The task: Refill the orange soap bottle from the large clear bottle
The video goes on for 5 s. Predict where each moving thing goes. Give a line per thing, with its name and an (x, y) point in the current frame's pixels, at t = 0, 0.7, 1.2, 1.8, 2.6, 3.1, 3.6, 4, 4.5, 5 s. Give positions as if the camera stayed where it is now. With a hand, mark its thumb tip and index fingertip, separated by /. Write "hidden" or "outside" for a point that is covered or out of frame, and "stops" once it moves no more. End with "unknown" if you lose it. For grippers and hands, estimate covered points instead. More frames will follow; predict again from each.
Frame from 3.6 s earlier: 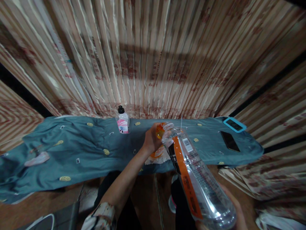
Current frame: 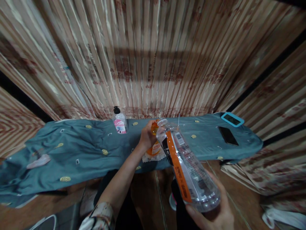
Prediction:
right hand: (190, 194)/(205, 174) (183, 199)/(201, 171) (186, 196)/(202, 170) (188, 198)/(204, 170) (190, 200)/(205, 171) (189, 198)/(204, 171) stops

